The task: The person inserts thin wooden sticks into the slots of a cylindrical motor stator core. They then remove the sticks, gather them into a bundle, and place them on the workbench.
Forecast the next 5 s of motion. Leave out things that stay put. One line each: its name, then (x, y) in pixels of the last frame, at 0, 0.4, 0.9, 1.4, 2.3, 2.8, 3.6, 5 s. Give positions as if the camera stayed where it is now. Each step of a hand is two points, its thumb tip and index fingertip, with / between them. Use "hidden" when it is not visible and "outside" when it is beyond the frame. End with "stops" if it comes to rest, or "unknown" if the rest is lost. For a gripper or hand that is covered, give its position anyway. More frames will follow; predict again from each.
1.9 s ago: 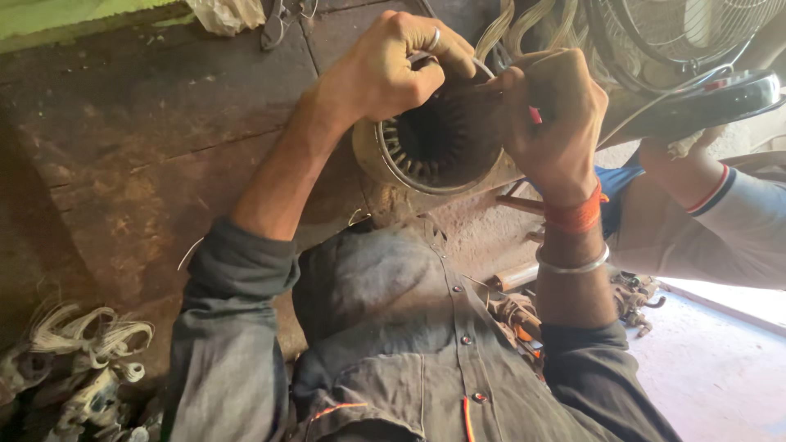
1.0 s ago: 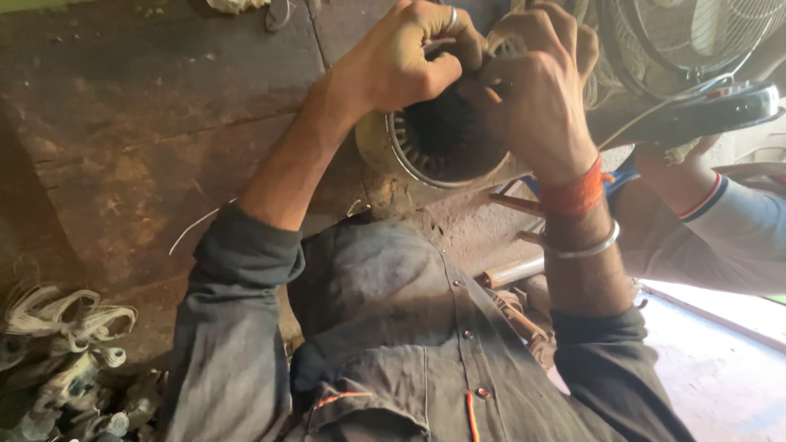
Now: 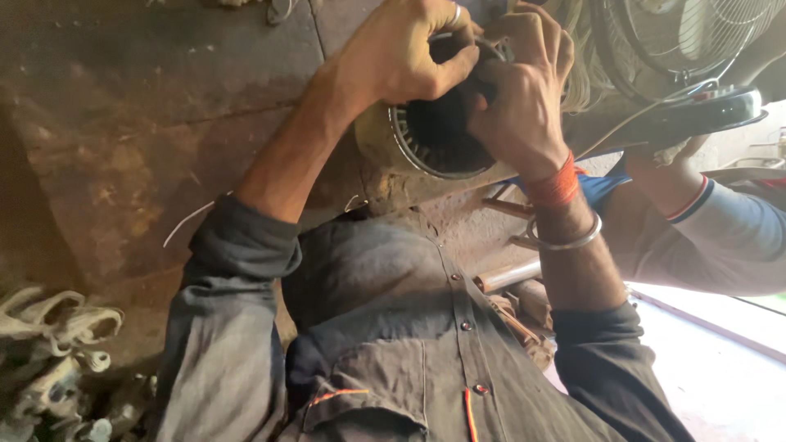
cylindrical motor stator: (432, 113) (446, 115) (451, 114) (452, 116) (454, 120) (454, 129) (460, 126) (462, 118)
thin wooden stick: hidden (511, 76) (472, 73) (476, 73) (486, 67) (471, 82) (470, 84) (475, 79)
left hand: (469, 57)/(473, 37) (471, 21)/(457, 58) (455, 60)/(482, 34) (461, 75)/(497, 41) (447, 59)/(490, 43) (464, 97)/(504, 59) (446, 67)/(488, 50) (444, 79)/(489, 43)
right hand: (470, 99)/(468, 73) (557, 69)/(564, 73) (478, 67)/(508, 57) (478, 62)/(509, 57) (499, 51)/(531, 42) (477, 72)/(511, 59) (473, 73)/(502, 51) (496, 65)/(510, 51)

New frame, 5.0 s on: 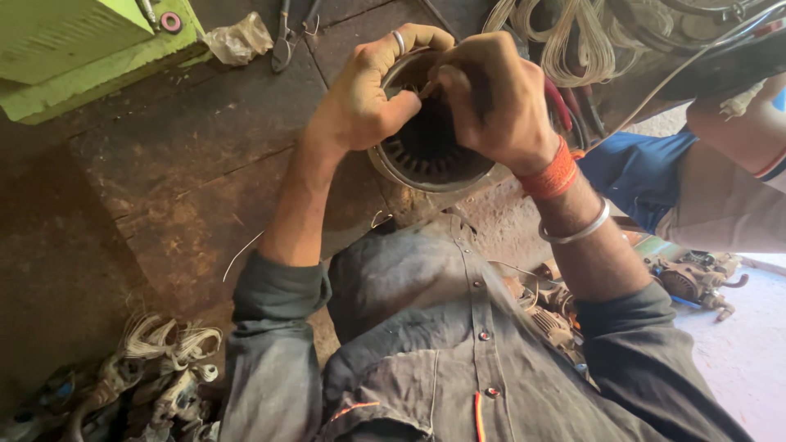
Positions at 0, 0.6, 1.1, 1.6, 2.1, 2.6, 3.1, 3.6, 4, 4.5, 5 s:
cylindrical motor stator: (434, 126) (435, 127) (445, 125) (442, 130) (431, 143) (432, 149) (427, 153) (418, 154) (423, 152) (434, 148) (433, 144)
thin wooden stick: hidden hidden hidden (462, 68) (450, 139) (461, 104) (444, 105) hidden hidden hidden hidden
thin wooden stick: hidden hidden hidden hidden hidden hidden hidden hidden (460, 107) (524, 96) (495, 91)
left hand: (407, 92)/(444, 47) (410, 95)/(450, 42) (400, 103)/(431, 42) (388, 149)/(386, 79) (395, 104)/(437, 61) (443, 93)/(457, 57) (434, 100)/(457, 79) (428, 66)/(445, 75) (426, 49)/(439, 68) (461, 91)/(464, 69) (447, 40)/(454, 47)
right hand: (448, 69)/(457, 53) (428, 81)/(443, 66) (420, 106)/(416, 88) (530, 26)/(520, 34) (517, 141)/(513, 139) (488, 86)/(501, 87) (442, 113)/(454, 109) (431, 121)/(446, 124) (487, 81)/(491, 86) (581, 74)/(588, 74) (465, 80)/(483, 73)

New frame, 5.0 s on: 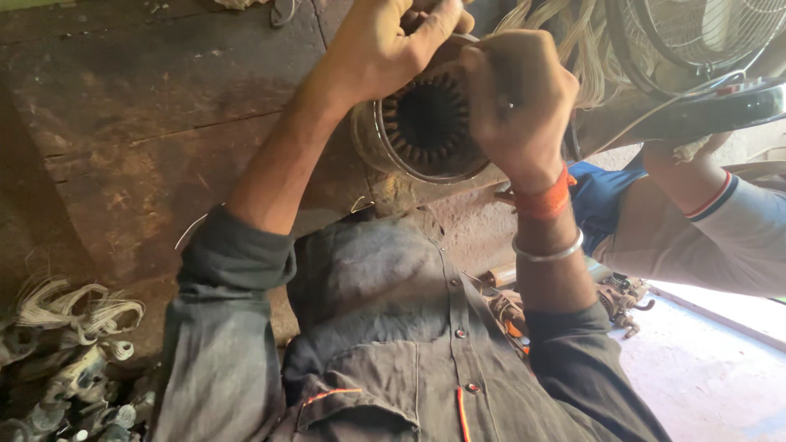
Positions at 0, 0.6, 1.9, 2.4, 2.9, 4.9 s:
cylindrical motor stator: (426, 114) (426, 114) (448, 128) (442, 128) (449, 122) (463, 131)
thin wooden stick: (500, 67) (466, 52) (480, 92) (468, 83) (471, 77) (486, 86)
left hand: (456, 5)/(459, 16) outside/(432, 13) (445, 81)/(467, 50) (455, 87)/(482, 48) (451, 67)/(474, 46) unknown
right hand: (472, 51)/(491, 47) (506, 43)/(514, 38) (509, 71)/(522, 69) (490, 69)/(502, 64) (489, 63)/(504, 59) (506, 65)/(527, 66)

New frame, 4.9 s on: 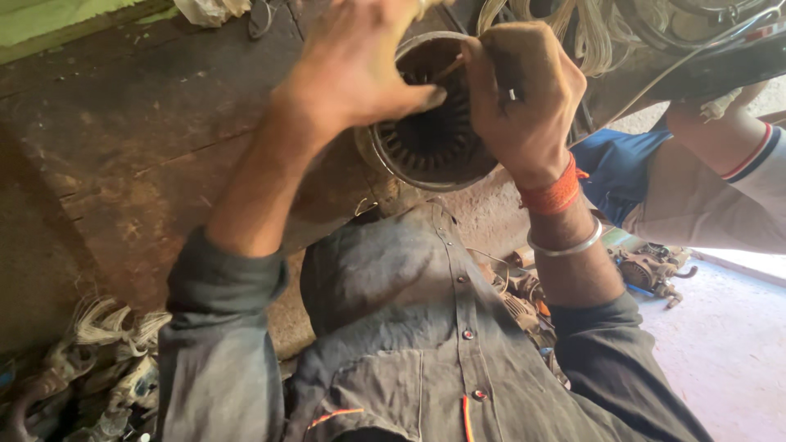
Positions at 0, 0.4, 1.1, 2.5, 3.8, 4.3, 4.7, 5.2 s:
thin wooden stick: hidden hidden (479, 57) (611, 99) hidden hidden hidden hidden
right hand: (471, 40)/(493, 38) (433, 70)/(449, 65) (516, 47)/(525, 65) (593, 146)/(597, 147) (484, 96)/(488, 91) (495, 80)/(481, 55) (483, 91)/(486, 66) (474, 93)/(482, 100)

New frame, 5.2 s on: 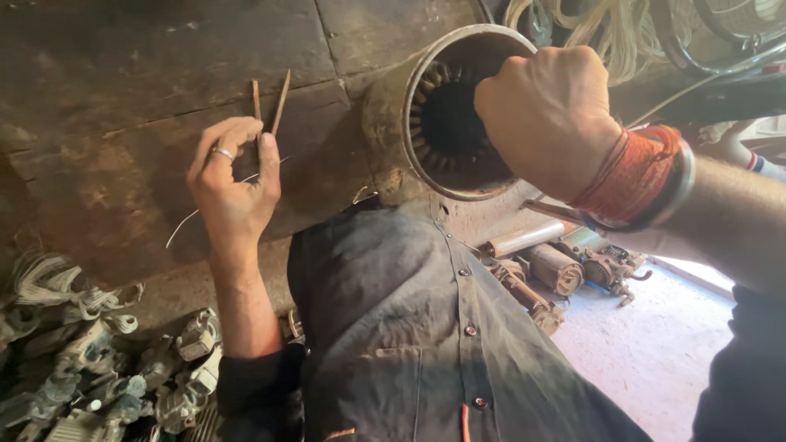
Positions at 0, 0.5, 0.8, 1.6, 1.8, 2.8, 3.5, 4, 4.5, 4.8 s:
cylindrical motor stator: (457, 115) (457, 115) (457, 115) (472, 118) (464, 114) (266, 121) (233, 124) (219, 164) stops
thin white wire piece: (194, 214) (194, 214) (194, 214) hidden hidden (165, 288) (128, 272) (113, 260) (141, 303) (198, 329)
blunt wooden stick: (258, 113) (258, 113) (258, 113) (292, 18) outside (244, 22) stops
pointed wooden stick: (280, 106) (280, 106) (280, 106) hidden hidden (294, 18) stops
bundle of thin wooden sticks: hidden hidden hidden hidden hidden (383, 117) (383, 117) (383, 117) (360, 132) (356, 112)
left hand: (266, 135)/(256, 123) (292, 140)/(282, 134) (359, 110)/(345, 100) unknown
right hand: (515, 116)/(521, 125) (584, 77)/(580, 67) (657, 41)/(602, 23) (573, 102)/(540, 47) (537, 122)/(549, 64) (102, 172)/(95, 146) (181, 165)/(165, 115) (401, 167)/(392, 135) (356, 169)/(323, 131) (346, 145)/(312, 100)

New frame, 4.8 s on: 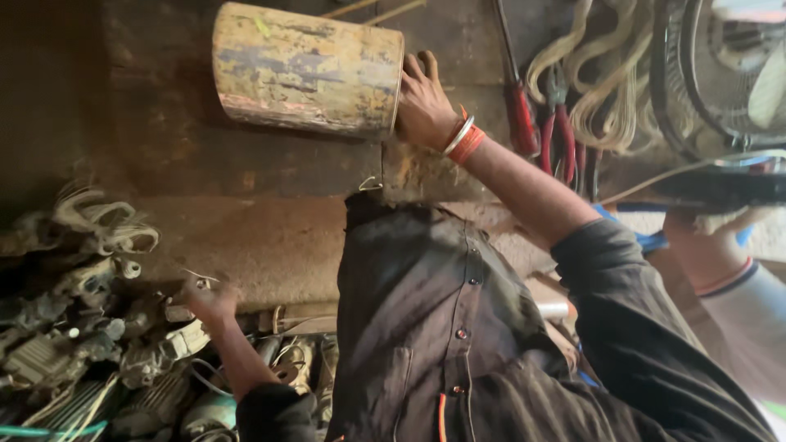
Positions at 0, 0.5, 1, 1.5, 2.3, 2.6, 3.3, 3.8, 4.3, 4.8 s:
cylindrical motor stator: (309, 71) (309, 71) (309, 71) (313, 48) (314, 35) (318, 34) (315, 30) stops
thin white wire piece: (199, 275) (309, 284) hidden hidden hidden hidden hidden hidden hidden hidden
bundle of thin wooden sticks: (409, 98) (428, 90) (478, 67) (445, 70) (460, 69) (488, 49) stops
left hand: (219, 261)/(201, 254) (286, 290)/(266, 284) (233, 148)/(220, 137) outside outside outside outside outside stops
right hand: (391, 128)/(373, 79) (444, 90)/(440, 54) (385, 81)/(383, 53) (450, 75)/(445, 53) (456, 71)/(466, 48) (401, 83)/(406, 76) (421, 93)/(435, 94) (448, 97)/(440, 79) (392, 109)/(397, 107) (449, 55)/(451, 53)

